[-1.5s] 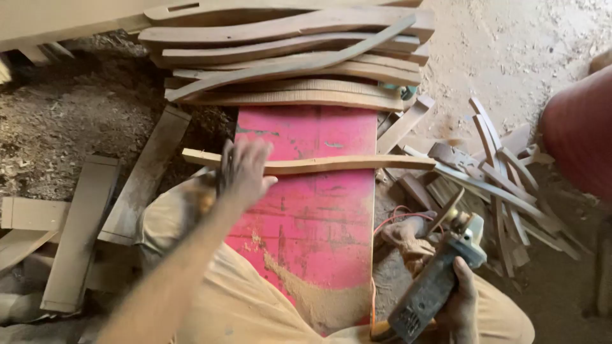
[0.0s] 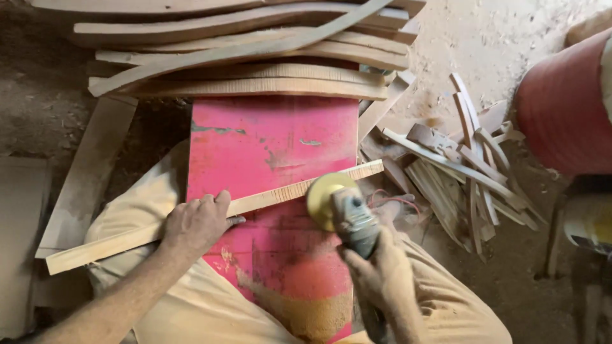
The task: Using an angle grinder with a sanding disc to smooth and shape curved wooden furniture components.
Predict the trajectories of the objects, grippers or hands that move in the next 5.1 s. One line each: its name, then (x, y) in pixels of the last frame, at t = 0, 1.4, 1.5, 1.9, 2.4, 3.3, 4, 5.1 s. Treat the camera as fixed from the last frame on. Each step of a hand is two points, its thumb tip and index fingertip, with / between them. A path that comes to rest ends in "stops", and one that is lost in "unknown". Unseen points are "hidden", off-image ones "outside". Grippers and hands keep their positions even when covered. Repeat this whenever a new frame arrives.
curved wooden slat: (225, 209) (215, 193) (216, 194) (217, 195) (213, 196) (222, 192) stops
angle grinder with yellow sanding disc: (357, 239) (402, 229) (412, 230) (405, 224) (405, 228) (340, 239) (347, 232) (303, 231)
left hand: (238, 218)/(217, 203) (183, 192)/(156, 202) (183, 195)/(157, 202) (185, 190)/(159, 203) (182, 190)/(157, 207) (165, 203)/(174, 186) (174, 203)/(175, 188) (181, 199)/(175, 192)
right hand: (342, 248)/(370, 236) (392, 231)/(409, 223) (398, 221)/(417, 221) (395, 225)/(414, 218) (394, 228)/(412, 218) (323, 249)/(352, 229) (329, 243)/(359, 231) (283, 243)/(316, 225)

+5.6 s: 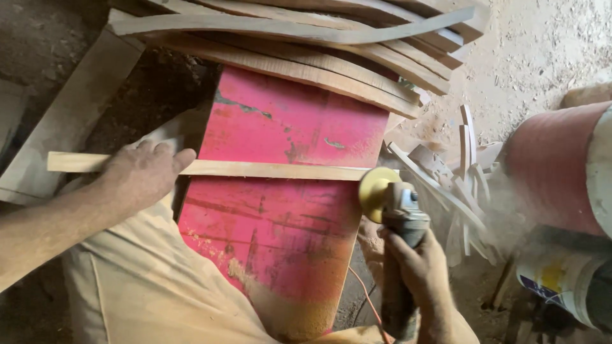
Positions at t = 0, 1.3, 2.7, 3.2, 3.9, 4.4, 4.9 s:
curved wooden slat: (228, 169) (253, 166) (255, 171) (256, 177) (241, 174) (243, 172) (263, 168)
angle grinder with yellow sanding disc: (402, 241) (380, 235) (397, 232) (460, 237) (450, 238) (449, 228) (428, 232)
left hand: (172, 169)/(180, 154) (163, 172)/(172, 158) (164, 176)/(170, 167) (152, 180)/(167, 165) (137, 184)/(150, 170) (139, 182)/(154, 170) (157, 167)/(161, 167)
right hand: (388, 232)/(399, 231) (362, 234)/(387, 233) (381, 232)/(403, 226) (453, 227)/(454, 228) (439, 233)/(447, 233) (439, 229)/(447, 223) (418, 236)/(438, 229)

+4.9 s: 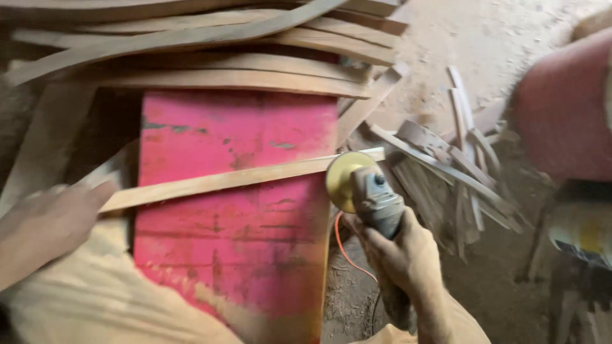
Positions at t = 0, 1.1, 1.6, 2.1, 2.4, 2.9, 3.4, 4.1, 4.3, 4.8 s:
curved wooden slat: (212, 183) (208, 169) (147, 170) (141, 173) (154, 171) (158, 169) (186, 163) (180, 165) (190, 165) (198, 165)
angle grinder with yellow sanding disc: (381, 222) (200, 207) (162, 202) (143, 204) (161, 205) (186, 207) (209, 209) (257, 208) (278, 208) (332, 204)
left hand: (91, 204)/(101, 202) (23, 187)/(61, 169) outside/(47, 157) outside/(52, 158) outside/(58, 157) (4, 187)/(63, 156) (52, 179)/(64, 155) (45, 181)/(62, 155) stops
right hand: (367, 228)/(393, 217) (184, 232)/(207, 191) (146, 227)/(174, 187) (125, 231)/(156, 186) (142, 228)/(172, 189) (165, 228)/(198, 192) (186, 227)/(224, 195) (233, 222)/(273, 197) (252, 221)/(295, 202) (307, 213)/(352, 206)

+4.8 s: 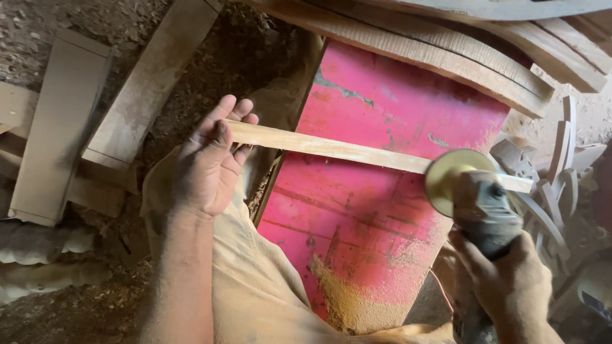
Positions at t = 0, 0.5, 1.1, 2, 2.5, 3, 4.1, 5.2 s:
curved wooden slat: (376, 157) (397, 158) (363, 151) (359, 159) (343, 158) (311, 158) (384, 151) (315, 180)
angle grinder with yellow sanding disc: (483, 237) (384, 209) (422, 226) (501, 253) (521, 262) (539, 263) (457, 279) (416, 270)
left hand: (221, 126)/(229, 99) (218, 125)/(228, 99) (216, 124)/(223, 98) (216, 124)/(219, 107) (205, 130)/(209, 110) (164, 126)/(173, 120) (219, 64)/(222, 68) (263, 179)/(263, 172)
right hand: (455, 238)/(500, 244) (359, 218)/(399, 204) (396, 231)/(436, 222) (477, 249)/(507, 254) (503, 257)/(524, 254) (536, 252)/(536, 254) (441, 285)/(459, 270) (398, 272)/(425, 255)

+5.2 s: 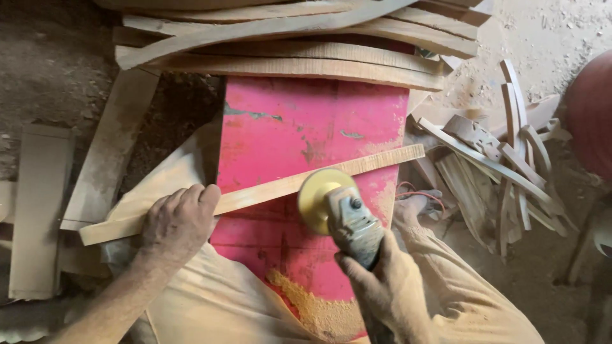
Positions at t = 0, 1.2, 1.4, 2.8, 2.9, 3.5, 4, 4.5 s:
curved wooden slat: (258, 194) (259, 201) (259, 201) (251, 202) stops
angle grinder with yellow sanding disc: (358, 248) (334, 256) (354, 242) (433, 210) (447, 209) (426, 218) (418, 219) (416, 222)
left hand: (212, 205)/(207, 199) (207, 211)/(204, 210) (206, 207)/(204, 212) (199, 210)/(200, 215) stops
right hand: (338, 254)/(367, 233) (324, 273)/(341, 245) (338, 255)/(361, 235) (418, 208)/(441, 206) (427, 204)/(452, 204) (416, 220)/(435, 210) (406, 225)/(432, 216) (411, 226)/(431, 208)

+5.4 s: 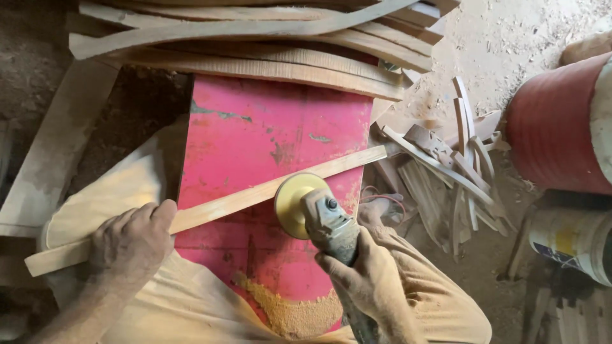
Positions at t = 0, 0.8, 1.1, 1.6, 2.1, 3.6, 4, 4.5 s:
angle grinder with yellow sanding disc: (337, 247) (337, 241) (384, 226) (384, 228) (379, 231) (349, 239) (293, 259) (324, 244)
right hand: (327, 256)/(342, 232) (326, 249)/(342, 228) (368, 222)/(388, 217) (368, 228)/(388, 220) (366, 231)/(376, 215) (330, 244)/(348, 228) (284, 278)/(300, 246) (309, 255)/(321, 233)

